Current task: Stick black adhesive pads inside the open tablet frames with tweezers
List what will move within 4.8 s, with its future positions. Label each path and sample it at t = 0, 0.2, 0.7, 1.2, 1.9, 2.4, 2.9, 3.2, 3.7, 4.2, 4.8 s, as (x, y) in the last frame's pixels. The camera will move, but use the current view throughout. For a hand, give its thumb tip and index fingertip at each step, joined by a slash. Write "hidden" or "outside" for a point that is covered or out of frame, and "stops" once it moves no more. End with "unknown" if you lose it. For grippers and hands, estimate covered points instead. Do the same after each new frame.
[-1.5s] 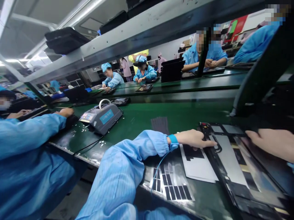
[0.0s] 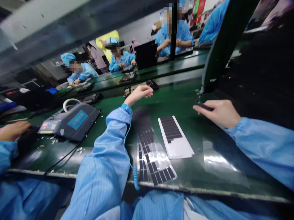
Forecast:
black tweezers: (204, 107) (210, 99) (179, 124) (184, 128) (182, 126) (208, 105) (206, 106) (205, 105) stops
left hand: (153, 91)/(153, 93) (159, 122)/(153, 123) (164, 135)/(160, 131) (170, 139)/(166, 136) (172, 139)/(166, 134) (172, 137)/(165, 134) (175, 133)/(164, 132) (182, 99)/(174, 102) (192, 78)/(189, 79) (202, 82)/(197, 81) (197, 80)/(194, 79)
right hand: (195, 109)/(201, 114) (197, 95)/(195, 112) (168, 131)/(172, 130) (173, 135)/(175, 137) (172, 131)/(176, 133) (195, 106)/(203, 111) (194, 106)/(200, 113) (193, 106)/(198, 113) (192, 107)/(197, 114) (191, 108)/(196, 115) (193, 108)/(199, 114)

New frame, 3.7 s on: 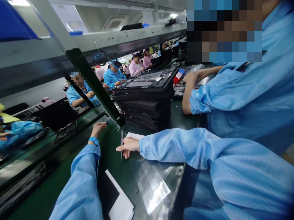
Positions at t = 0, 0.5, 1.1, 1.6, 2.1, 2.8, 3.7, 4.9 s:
black tweezers: (122, 144) (121, 145) (122, 145) (122, 145) (123, 125) (128, 153) (128, 161) (81, 213)
open tablet frame in black tray: hidden hidden (108, 116) (102, 122) (117, 154) (140, 164) stops
left hand: (108, 123)/(107, 124) (118, 121)/(116, 120) (114, 121)/(111, 121) (94, 124)/(92, 123) (97, 173)/(100, 176) (116, 183)/(115, 180) (116, 196)/(115, 193) outside
right hand: (115, 151)/(121, 155) (115, 152)/(122, 155) (116, 152)/(122, 155) (116, 151)/(122, 154) (116, 125)/(121, 136) (118, 167)/(127, 166) (118, 174)/(126, 174) outside

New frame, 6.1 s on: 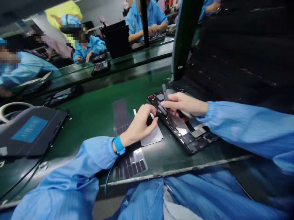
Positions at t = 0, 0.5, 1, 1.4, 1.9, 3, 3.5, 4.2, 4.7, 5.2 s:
black tweezers: (165, 98) (157, 99) (158, 97) (158, 97) (160, 94) hidden hidden (162, 100) (159, 100) (158, 107)
open tablet frame in black tray: (181, 121) (181, 121) (181, 121) (181, 121) (181, 121) (165, 113) (141, 86) (117, 76) stops
left hand: (155, 118)/(154, 117) (158, 125)/(155, 126) (158, 127)/(159, 130) (158, 129)/(161, 130) (160, 134)/(164, 133) (167, 107)/(160, 116) (127, 72)/(124, 77) (133, 75)/(138, 77) (152, 121)/(150, 122) (150, 117)/(148, 120)
right hand: (157, 104)/(166, 107) (153, 104)/(158, 107) (154, 102)/(157, 105) (153, 102)/(156, 105) (154, 98)/(158, 101) unknown

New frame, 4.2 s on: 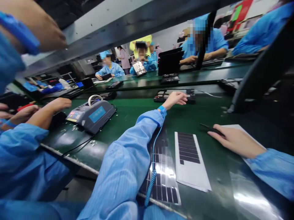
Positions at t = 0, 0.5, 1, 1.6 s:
black tweezers: (211, 129) (206, 127) (204, 136) (206, 134)
left hand: (184, 95)/(187, 98) (196, 148)/(191, 148) (194, 143)/(190, 145) (195, 144)/(189, 145)
right hand: (209, 132)/(215, 135) (209, 130)/(211, 133) (212, 138)/(213, 141) (212, 137)/(214, 140)

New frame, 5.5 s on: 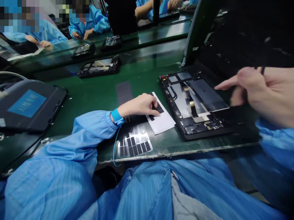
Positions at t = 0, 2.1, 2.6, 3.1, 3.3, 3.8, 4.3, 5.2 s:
black tweezers: (262, 73) (201, 87) (141, 109) (133, 107) (132, 107) (163, 59) (175, 77) (175, 76)
left hand: (160, 116)/(156, 110) (159, 109)/(170, 108) (130, 113)/(131, 107) (127, 119)/(131, 115) (127, 117)/(133, 114) (133, 113)/(130, 107) (164, 108)/(162, 104) (162, 109)/(162, 112)
right hand: (230, 69)/(215, 94) (181, 89)/(186, 94) (132, 116)/(137, 116) (123, 114)/(129, 116) (123, 114)/(128, 115) (146, 73)/(156, 78) (164, 79)/(170, 85) (167, 80)/(170, 84)

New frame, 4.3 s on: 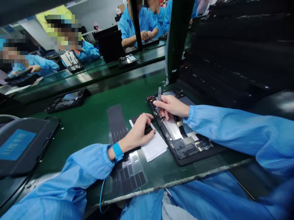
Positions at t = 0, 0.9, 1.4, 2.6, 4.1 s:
black tweezers: (159, 100) (160, 99) (161, 97) hidden (151, 110)
open tablet frame in black tray: (184, 127) (184, 127) (184, 127) (184, 126) (104, 88)
left hand: (154, 131)/(151, 127) (152, 132)/(153, 136) (153, 135)/(158, 138) (169, 110)/(156, 116) (152, 129)/(148, 132)
right hand: (150, 103)/(157, 107) (153, 103)/(157, 106) (155, 100)/(158, 102) (180, 88)/(184, 93) (150, 111)/(155, 112)

